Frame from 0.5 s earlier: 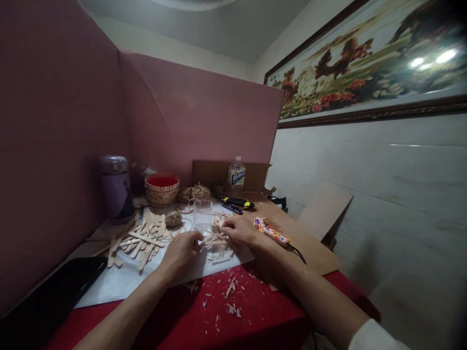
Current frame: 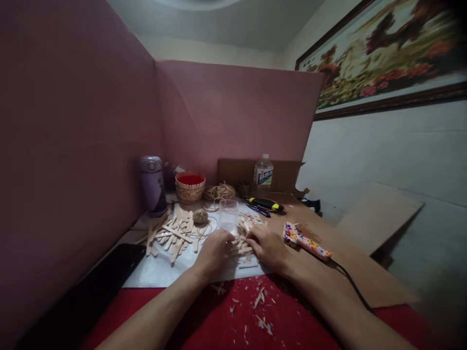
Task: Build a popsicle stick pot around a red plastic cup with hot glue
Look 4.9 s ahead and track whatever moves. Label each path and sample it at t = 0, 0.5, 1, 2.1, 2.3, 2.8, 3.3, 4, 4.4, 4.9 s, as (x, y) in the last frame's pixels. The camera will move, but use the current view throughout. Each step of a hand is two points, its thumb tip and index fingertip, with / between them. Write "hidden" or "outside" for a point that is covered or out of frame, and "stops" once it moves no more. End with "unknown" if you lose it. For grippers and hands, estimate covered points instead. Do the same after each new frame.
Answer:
clear plastic cup: (228, 216) (228, 216) (228, 216) (228, 216) (228, 216) (229, 217) (224, 205) (246, 237) stops
wooden popsicle stick: hidden (227, 247) (226, 247) (247, 233) (253, 224) (253, 226) (246, 233) (252, 230) (251, 233) (250, 235)
left hand: (229, 244)/(235, 246) (169, 230)/(176, 229) (169, 229)/(176, 234) (245, 240)/(236, 247) (233, 233)/(225, 240) (237, 227)/(229, 205) (230, 210)/(223, 202) (249, 226)/(247, 226) (254, 236)/(249, 226) (258, 238)/(249, 226)
right hand: (247, 238)/(246, 241) (241, 248)/(236, 247) (242, 247)/(237, 249) (255, 219)/(251, 227) (267, 211)/(262, 220) (267, 211)/(259, 219) (256, 218)/(251, 225) (253, 207)/(253, 201) (252, 211)/(250, 205) (254, 210)/(253, 207)

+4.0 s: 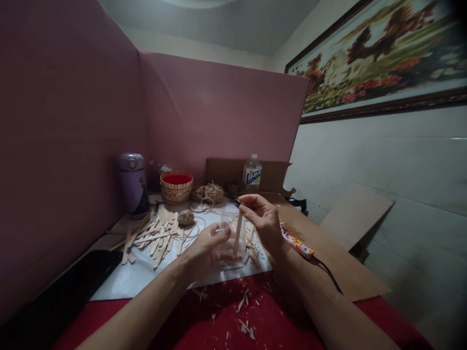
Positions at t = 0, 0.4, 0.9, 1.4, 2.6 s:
left hand: (234, 228)/(234, 228) (239, 238)/(235, 228) stops
right hand: (240, 208)/(240, 202) (238, 212)/(236, 206) (240, 212)/(240, 208) (233, 211)/(236, 220) (233, 212)/(240, 221)

